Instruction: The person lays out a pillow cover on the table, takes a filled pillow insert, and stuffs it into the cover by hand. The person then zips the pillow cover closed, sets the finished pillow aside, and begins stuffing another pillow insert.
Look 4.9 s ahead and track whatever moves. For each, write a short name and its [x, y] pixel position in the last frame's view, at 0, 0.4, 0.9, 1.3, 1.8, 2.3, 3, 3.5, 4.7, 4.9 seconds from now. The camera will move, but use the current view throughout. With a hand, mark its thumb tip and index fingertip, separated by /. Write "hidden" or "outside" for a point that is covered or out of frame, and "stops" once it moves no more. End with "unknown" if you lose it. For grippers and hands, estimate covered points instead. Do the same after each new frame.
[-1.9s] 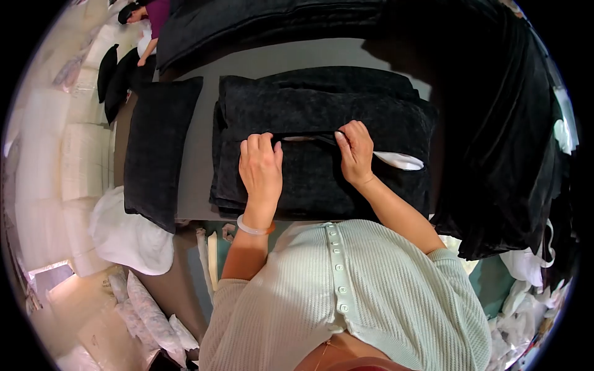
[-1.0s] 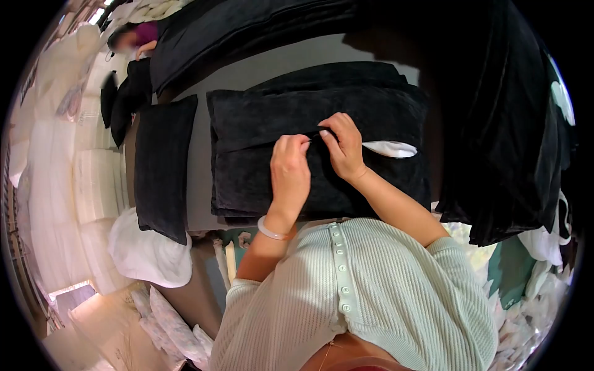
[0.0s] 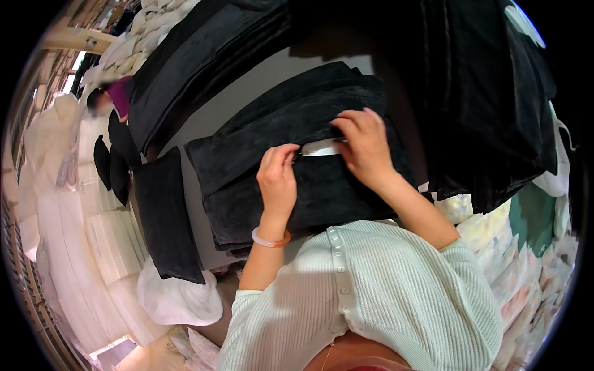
black velvet zippered pillow: [297, 162] [303, 160] [305, 159] [299, 159] [305, 157] [311, 153] [323, 157] [338, 154] [339, 147] [336, 148]
left hand: [290, 152]/[295, 147] [338, 162]/[338, 150] [358, 142]/[357, 140] [354, 143]/[355, 139] [316, 159]/[314, 151] [314, 153]/[315, 150] [378, 141]/[386, 136] [392, 133]/[397, 131] [389, 135]/[394, 132] [384, 135]/[384, 133]
right hand: [344, 143]/[337, 124] [368, 131]/[365, 116] [364, 115]/[369, 120] [368, 136]/[375, 134] [374, 137]/[384, 135] [374, 135]/[384, 134] [391, 132]/[394, 129] [390, 145]/[401, 132] [399, 123]/[401, 125] [397, 123]/[398, 124]

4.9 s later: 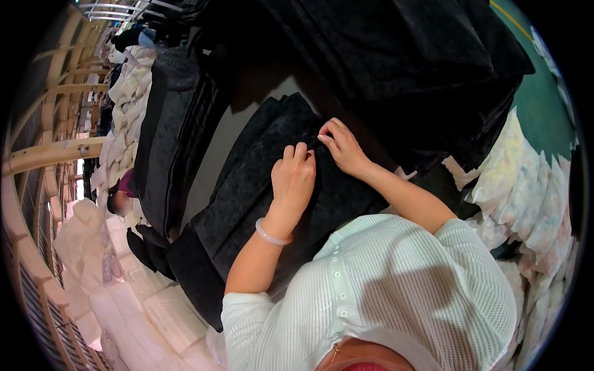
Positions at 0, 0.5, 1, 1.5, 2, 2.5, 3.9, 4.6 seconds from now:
black velvet zippered pillow: [271, 193] [268, 196] [267, 199] [268, 199] [260, 218] [262, 216] [257, 236] [258, 225]
left hand: [309, 158]/[308, 157] [306, 147]/[303, 149] [309, 152]/[305, 139] [262, 203]/[240, 183] [259, 207]/[247, 192] [218, 256]/[219, 257] [233, 290]/[242, 289] [218, 262]/[224, 261]
right hand: [321, 137]/[324, 137] [316, 138]/[319, 138] [320, 143]/[323, 141] [307, 161]/[303, 135] [323, 150]/[309, 128] [326, 167]/[318, 139] [356, 146]/[352, 136] [292, 129]/[303, 126]

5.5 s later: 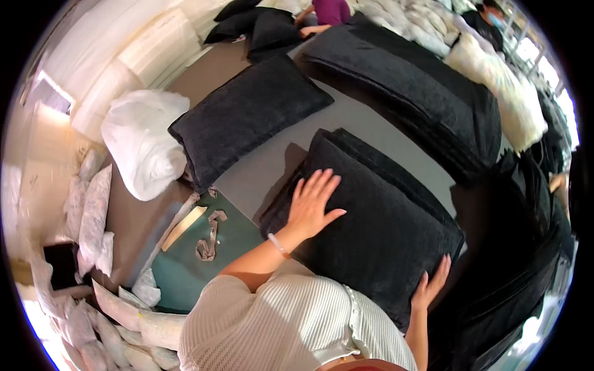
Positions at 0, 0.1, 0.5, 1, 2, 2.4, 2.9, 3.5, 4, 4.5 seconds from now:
black velvet zippered pillow: [367, 227] [373, 226] [368, 203] [242, 92] [237, 83] [247, 82] stops
left hand: [341, 210]/[331, 177] [317, 205]/[297, 181] [258, 175]/[253, 184] [163, 116]/[166, 122] [168, 104]/[173, 108] [186, 96]/[175, 87] [328, 219]/[339, 209] [338, 281]/[354, 267] [340, 282]/[355, 262] [335, 261]/[343, 239]
right hand: [430, 272]/[445, 260] [435, 285]/[444, 280] [454, 267]/[460, 263] [364, 154]/[377, 131] [354, 268]/[370, 256] [352, 270]/[369, 258] [327, 300]/[345, 293] [285, 351]/[283, 350] [298, 364]/[299, 367] [291, 354]/[289, 353]

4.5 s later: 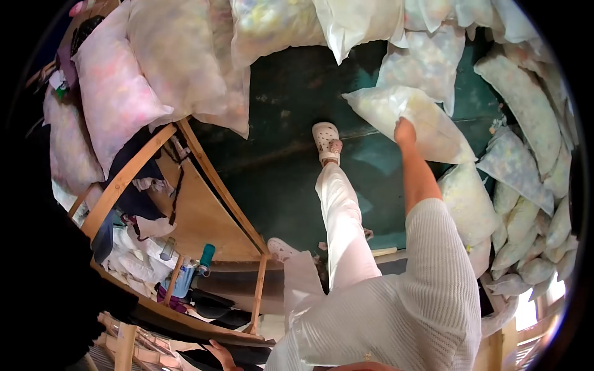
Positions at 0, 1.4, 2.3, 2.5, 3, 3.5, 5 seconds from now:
white pillow insert with multicolored foam filling: [413, 123] outside [179, 363] [180, 364] [180, 344] [155, 356] [159, 353]
left hand: [209, 338]/[200, 339] outside outside/[196, 366] outside [189, 353]/[184, 355] [160, 354]/[148, 351] [152, 353]/[140, 359]

